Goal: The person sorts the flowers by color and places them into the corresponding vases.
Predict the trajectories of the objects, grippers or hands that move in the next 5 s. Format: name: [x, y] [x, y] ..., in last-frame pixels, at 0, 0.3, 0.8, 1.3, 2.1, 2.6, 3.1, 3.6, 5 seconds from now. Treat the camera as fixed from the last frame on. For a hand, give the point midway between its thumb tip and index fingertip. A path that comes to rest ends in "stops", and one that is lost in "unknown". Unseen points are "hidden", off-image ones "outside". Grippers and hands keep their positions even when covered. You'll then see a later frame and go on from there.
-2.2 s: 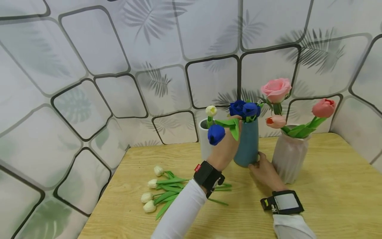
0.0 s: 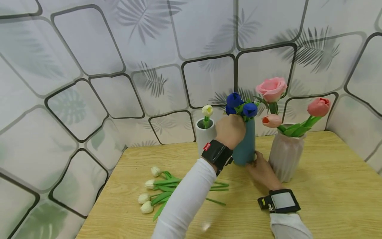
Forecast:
white tulip: [172, 181] [172, 181] [172, 181] [174, 181] [177, 172] [177, 171] [175, 170] [170, 167] [168, 181]
left hand: [238, 125] [238, 139] [222, 169] [204, 183] [199, 166] [199, 164] [195, 163] [193, 160] [192, 148]
right hand: [252, 156] [251, 156] [252, 157] [251, 156] [251, 156] [246, 167] [230, 165] [223, 157] [218, 157]

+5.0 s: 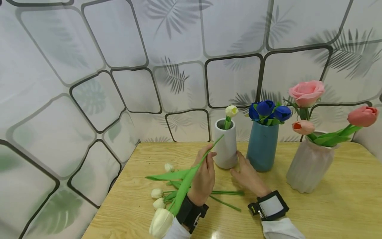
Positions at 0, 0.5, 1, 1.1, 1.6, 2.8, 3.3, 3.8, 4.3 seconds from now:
white tulip: [187, 181] [193, 160] [209, 136] [212, 129] [216, 115] [219, 122] stops
left hand: [212, 149] [214, 134] [215, 129] [218, 129] [217, 122] [215, 129] [214, 165] [215, 194] [214, 189]

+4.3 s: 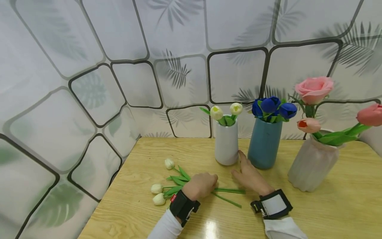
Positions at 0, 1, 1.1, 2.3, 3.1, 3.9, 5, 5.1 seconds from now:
white tulip: [177, 188] [182, 185] [182, 185] [194, 168] [193, 167] [191, 158] [189, 174] [190, 177]
left hand: [214, 186] [214, 181] [214, 180] [220, 171] [213, 165] [212, 160] [216, 148] [216, 145]
right hand: [236, 159] [236, 160] [236, 160] [235, 160] [236, 154] [242, 151] [238, 159] [238, 159]

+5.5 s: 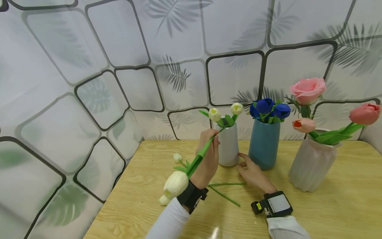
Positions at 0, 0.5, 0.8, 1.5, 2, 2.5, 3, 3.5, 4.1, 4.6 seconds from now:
white tulip: [195, 164] [213, 128] [222, 112] [229, 116] stops
white tulip: [164, 200] [164, 200] [164, 200] [164, 200] [164, 200] [164, 200] [164, 200] [177, 191] [185, 188] [191, 181]

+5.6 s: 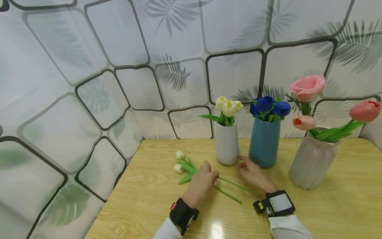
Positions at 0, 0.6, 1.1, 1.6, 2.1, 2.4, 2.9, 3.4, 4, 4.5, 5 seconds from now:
white tulip: [196, 171] [198, 170] [200, 169] [194, 159] [195, 166] [191, 169] [187, 161] [202, 137] [223, 124] [220, 124] [220, 124]
left hand: [217, 178] [217, 170] [215, 168] [217, 163] [220, 158] [212, 147] [205, 137] [209, 125] [219, 129] [217, 151] [218, 184]

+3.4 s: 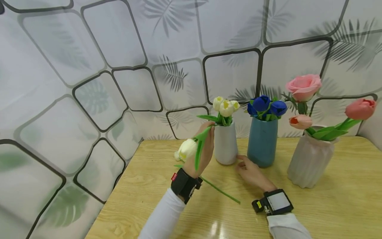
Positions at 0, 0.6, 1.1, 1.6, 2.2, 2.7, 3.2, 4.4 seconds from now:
white tulip: [200, 137] [221, 124] stops
white tulip: [203, 179] [203, 179] [203, 179] [203, 179] [197, 173] [199, 173] [209, 161] [208, 158]
left hand: [207, 125] [217, 130] [215, 151] [217, 184] [219, 184] [222, 180] [224, 171] [217, 164]

